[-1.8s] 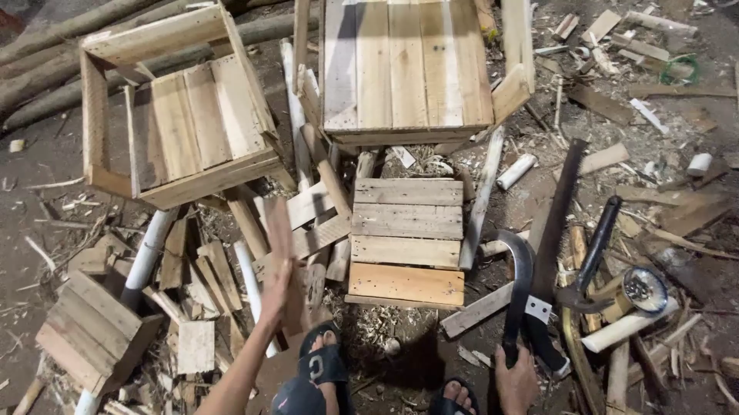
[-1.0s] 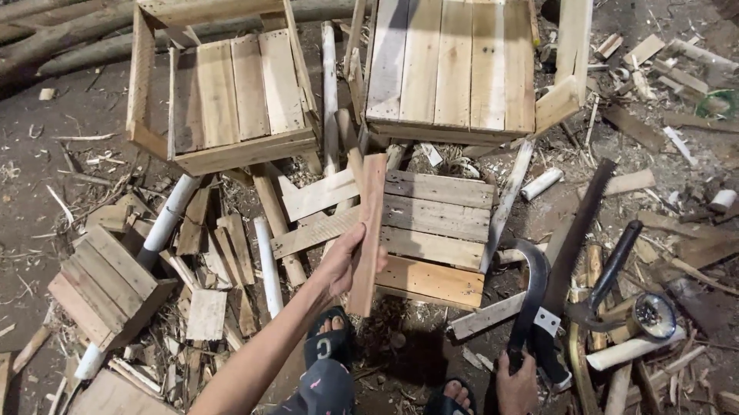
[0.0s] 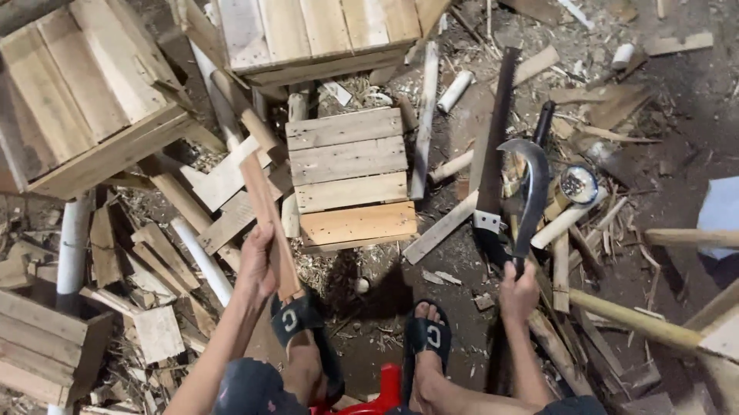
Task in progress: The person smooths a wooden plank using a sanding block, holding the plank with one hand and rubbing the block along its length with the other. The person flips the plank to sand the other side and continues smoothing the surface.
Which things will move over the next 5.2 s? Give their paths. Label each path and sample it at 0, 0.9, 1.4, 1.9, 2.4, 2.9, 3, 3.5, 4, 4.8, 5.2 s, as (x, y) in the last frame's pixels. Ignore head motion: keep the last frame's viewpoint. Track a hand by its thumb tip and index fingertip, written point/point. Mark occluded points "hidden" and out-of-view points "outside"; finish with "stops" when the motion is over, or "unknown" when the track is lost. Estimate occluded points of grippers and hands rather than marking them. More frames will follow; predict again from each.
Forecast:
reddish wooden plank: (269, 225) (303, 203) (309, 148) (308, 155) (303, 216) (254, 241) (256, 243) (254, 239) (287, 235) (354, 197) (382, 180)
curved billhook knife: (531, 205) (562, 217) (550, 238) stops
sandpaper sanding pad: hidden hidden hidden hidden hidden hidden hidden hidden (508, 271) (383, 210) (376, 193)
small slatted wooden stool: (351, 178) (351, 178) (360, 125) (362, 124) (354, 183) stops
left hand: (276, 226)/(276, 225) (303, 211)/(305, 215) (312, 133)/(305, 141) (304, 131)/(304, 142) (303, 212)/(299, 213) (250, 235)/(249, 231) (252, 238)/(252, 235) (250, 232)/(250, 232) (290, 239)/(274, 203) (339, 259)/(323, 217) (355, 237)/(350, 199)
right hand: (512, 263)/(520, 264) (532, 264)/(550, 264) (482, 254)/(490, 241) (512, 299)/(515, 286) (512, 382)/(513, 369) (536, 401)/(552, 396) (534, 404)/(550, 398) (504, 356)/(511, 351) (530, 267)/(538, 257) (397, 225)/(373, 206) (398, 202)/(371, 195)

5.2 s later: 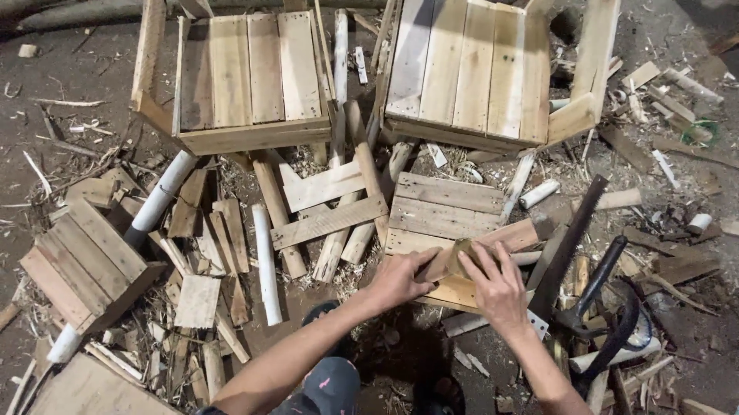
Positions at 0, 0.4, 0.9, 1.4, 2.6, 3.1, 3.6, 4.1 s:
sandpaper sanding pad: (464, 257) (526, 235) (488, 249) (506, 239) (474, 245) (500, 235) (522, 236) (524, 237)
right hand: (481, 274)/(460, 257) (535, 253)/(530, 231) (506, 260)/(484, 241) (511, 267)/(496, 243) (479, 274)/(461, 257) (490, 271)/(482, 239) (523, 274)/(514, 236) (526, 276)/(514, 239)

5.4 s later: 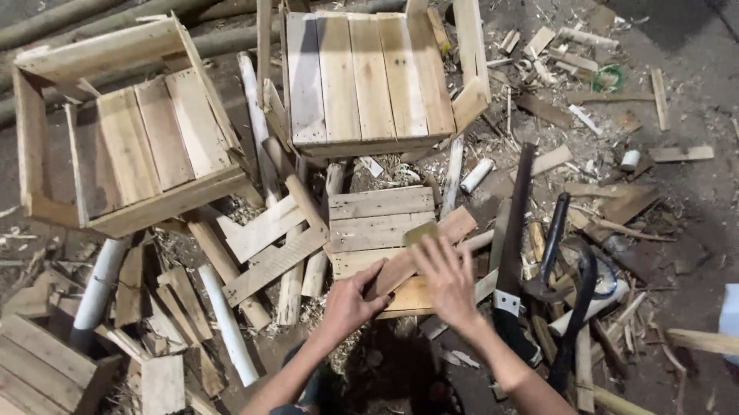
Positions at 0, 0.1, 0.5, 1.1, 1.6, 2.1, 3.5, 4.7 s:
reddish wooden plank: (418, 254) (418, 254) (417, 256) (418, 254) (420, 251) (421, 250) (431, 258) (426, 214)
sandpaper sanding pad: (423, 239) (428, 233) (438, 231) (427, 228) (469, 218) (417, 257) (423, 245) (542, 174)
left hand: (390, 304)/(386, 265) (389, 305)/(385, 265) (384, 301)/(380, 260) (386, 301)/(380, 260) (388, 302)/(385, 262) (389, 303)/(384, 263) (378, 289)/(379, 280) (397, 266)/(400, 243)
right hand: (434, 276)/(407, 247) (440, 274)/(412, 241) (445, 270)/(426, 234) (450, 260)/(411, 240) (476, 259)/(461, 224) (436, 285)/(415, 270) (435, 272)/(419, 254) (562, 214)/(541, 178)

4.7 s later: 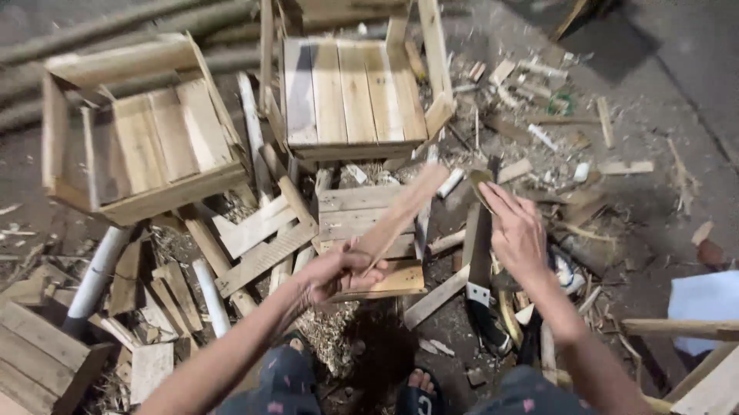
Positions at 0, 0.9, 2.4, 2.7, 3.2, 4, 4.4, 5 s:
reddish wooden plank: (396, 221) (412, 244) (421, 253) (414, 244) (418, 237) (429, 244) (418, 241) (416, 237)
sandpaper sanding pad: (482, 187) (468, 173) (478, 182) (451, 193) (437, 201) (439, 201) (451, 185) (417, 210)
left hand: (374, 263)/(377, 248) (389, 271)/(408, 243) (393, 270)/(396, 247) (392, 284)/(390, 244) (388, 293)/(390, 246) (396, 295)/(399, 247) (382, 291)/(393, 246) (369, 291)/(396, 251)
right hand: (501, 217)/(481, 190) (480, 216)/(466, 193) (480, 224)/(457, 204) (449, 232)/(435, 212) (458, 240)/(435, 217) (462, 229)/(441, 207) (472, 230)/(452, 204) (455, 230)/(427, 211)

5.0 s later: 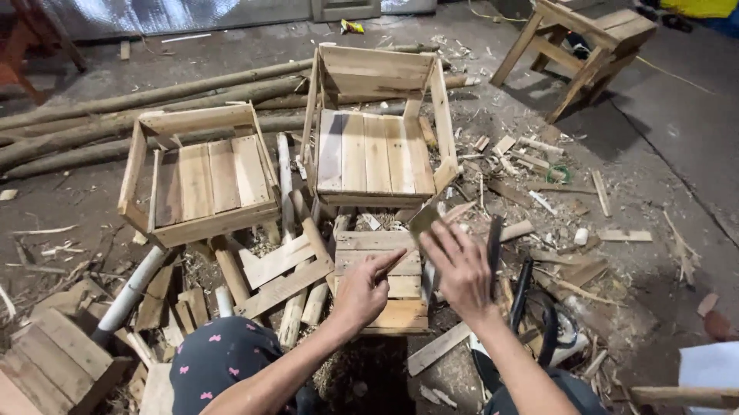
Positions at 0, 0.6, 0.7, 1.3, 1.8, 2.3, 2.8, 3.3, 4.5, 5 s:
reddish wooden plank: (421, 242) (418, 234) (409, 249) (402, 250) (406, 251) (400, 245) (412, 252) (392, 242) (342, 249) (313, 264)
sandpaper sanding pad: (425, 225) (490, 205) (462, 201) (419, 211) (422, 206) (404, 224) (470, 201) (406, 221) (437, 231) (457, 235)
left hand: (377, 285)/(403, 253) (397, 266)/(394, 256) (396, 273)/(398, 264) (383, 264)/(384, 251) (392, 281)/(393, 251) (389, 291)/(402, 257) (390, 294)/(401, 267) (379, 265)/(381, 258) (349, 264)/(336, 250) (318, 274)/(308, 262)
right hand: (457, 245)/(433, 226) (488, 240)/(481, 205) (472, 241)/(457, 210) (435, 247)/(415, 231) (445, 241)/(423, 221) (433, 244)/(408, 229) (479, 236)/(465, 204) (430, 258)/(401, 238) (436, 249)/(437, 238) (473, 240)/(477, 229)

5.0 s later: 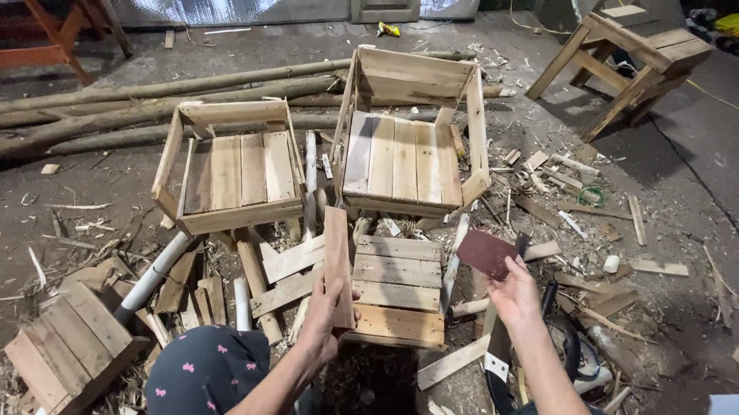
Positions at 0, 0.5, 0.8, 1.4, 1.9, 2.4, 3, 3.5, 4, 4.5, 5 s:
reddish wooden plank: (337, 267) (387, 287) (379, 260) (409, 283) (411, 279) (426, 283) (432, 287) (439, 281) (442, 278) (430, 277) (422, 283)
sandpaper sanding pad: (486, 254) (441, 298) (386, 303) (423, 309) (423, 310) (441, 283) (459, 265) (502, 253) (491, 256) (500, 246) (483, 259)
left hand: (341, 279)/(332, 264) (378, 280)/(390, 282) (387, 297)/(383, 288) (400, 295)/(402, 283) (407, 294)/(402, 285) (396, 295)/(399, 282) (409, 318)/(414, 290) (413, 317)/(425, 289) (419, 319)/(428, 294) (402, 286)/(419, 308) (412, 305)/(418, 291)
right hand: (503, 260)/(507, 249) (432, 289)/(426, 283) (406, 314)/(402, 294) (428, 293)/(427, 270) (431, 282)/(438, 275) (451, 264)/(446, 255) (471, 260)/(468, 241) (510, 254)/(511, 237) (502, 254)/(502, 238) (500, 248)/(509, 238) (483, 248)/(490, 238)

